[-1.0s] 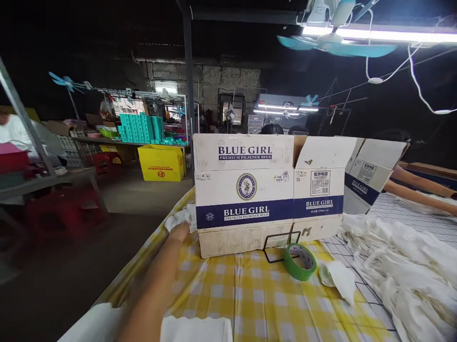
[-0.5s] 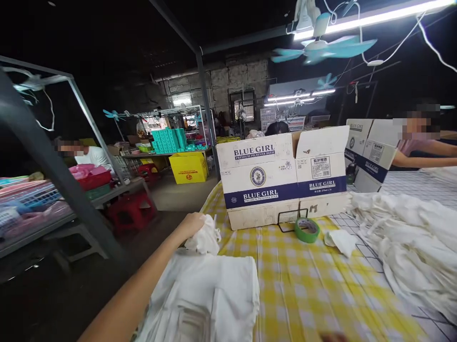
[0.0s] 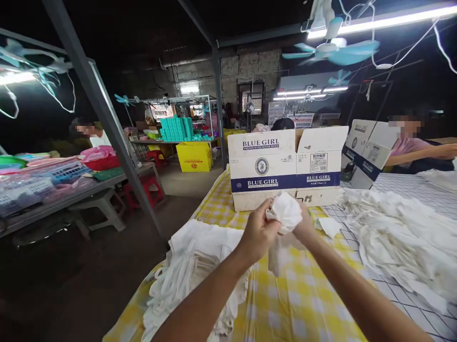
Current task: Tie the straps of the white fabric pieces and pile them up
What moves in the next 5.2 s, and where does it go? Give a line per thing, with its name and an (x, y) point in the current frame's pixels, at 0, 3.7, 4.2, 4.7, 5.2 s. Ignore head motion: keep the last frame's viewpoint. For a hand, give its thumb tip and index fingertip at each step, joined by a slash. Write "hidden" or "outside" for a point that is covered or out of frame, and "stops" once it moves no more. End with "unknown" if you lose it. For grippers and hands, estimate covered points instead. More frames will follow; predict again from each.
small bundle of white fabric pieces: (284, 219) (322, 270) stops
bundle of white fabric with straps: hidden (208, 135) (239, 172) (268, 207) (295, 240)
left hand: (285, 225)/(288, 216) (192, 120)/(206, 120) unknown
right hand: (277, 209)/(276, 205) (319, 286)/(315, 273) (319, 295)/(307, 271) (344, 287)/(335, 269) (337, 324)/(337, 320)

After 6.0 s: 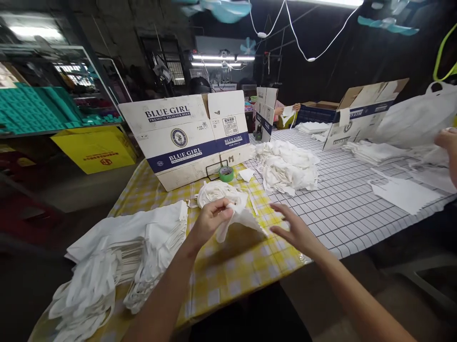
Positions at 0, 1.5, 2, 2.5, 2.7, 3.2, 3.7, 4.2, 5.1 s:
white fabric piece with straps: (241, 220) hidden hidden (299, 171) (266, 202) (271, 204) stops
left hand: (233, 212)/(235, 214) (246, 213)/(252, 207) (249, 206)/(257, 203) (251, 183)/(251, 186) (244, 180)/(244, 185) (246, 202)/(248, 207) (251, 208)/(251, 214) (249, 212)/(252, 216) (249, 218)/(251, 223)

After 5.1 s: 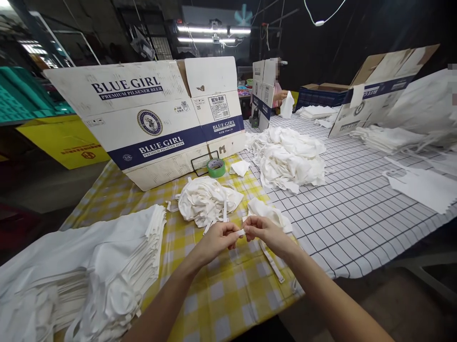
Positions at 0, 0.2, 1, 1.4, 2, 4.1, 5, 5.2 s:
white fabric piece with straps: (270, 217) (268, 217) (259, 220) (257, 219) (258, 219) (245, 215) (186, 204) (186, 204)
white fabric piece with straps: hidden hidden hidden hidden hidden (197, 313) outside outside
left hand: (239, 235)/(242, 241) (240, 236)/(240, 244) (237, 240)/(235, 249) (229, 233)/(231, 237) (222, 216)/(230, 218) (189, 307)/(193, 296) (180, 311)/(186, 305) (177, 304)/(183, 287)
right hand: (245, 228)/(244, 231) (246, 230)/(244, 235) (243, 239)/(242, 244) (254, 236)/(254, 243) (263, 269)/(253, 267) (247, 199)/(242, 193) (201, 216)/(198, 209) (189, 245)/(189, 241)

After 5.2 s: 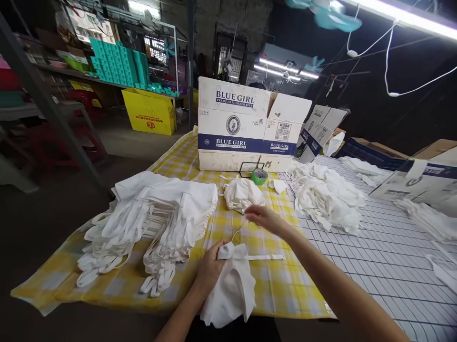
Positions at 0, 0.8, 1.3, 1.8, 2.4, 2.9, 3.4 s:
white fabric piece with straps: (231, 287) (270, 267) (256, 275) (273, 273) (253, 296) (255, 290) (262, 290)
left hand: (230, 254)/(234, 246) (260, 252)/(256, 256) (270, 254)/(266, 256) (275, 325)/(286, 325) (254, 271)/(253, 259) (254, 266)/(249, 267) (245, 266)/(244, 270)
right hand: (248, 218)/(246, 216) (320, 223)/(317, 232) (265, 262)/(259, 250) unknown

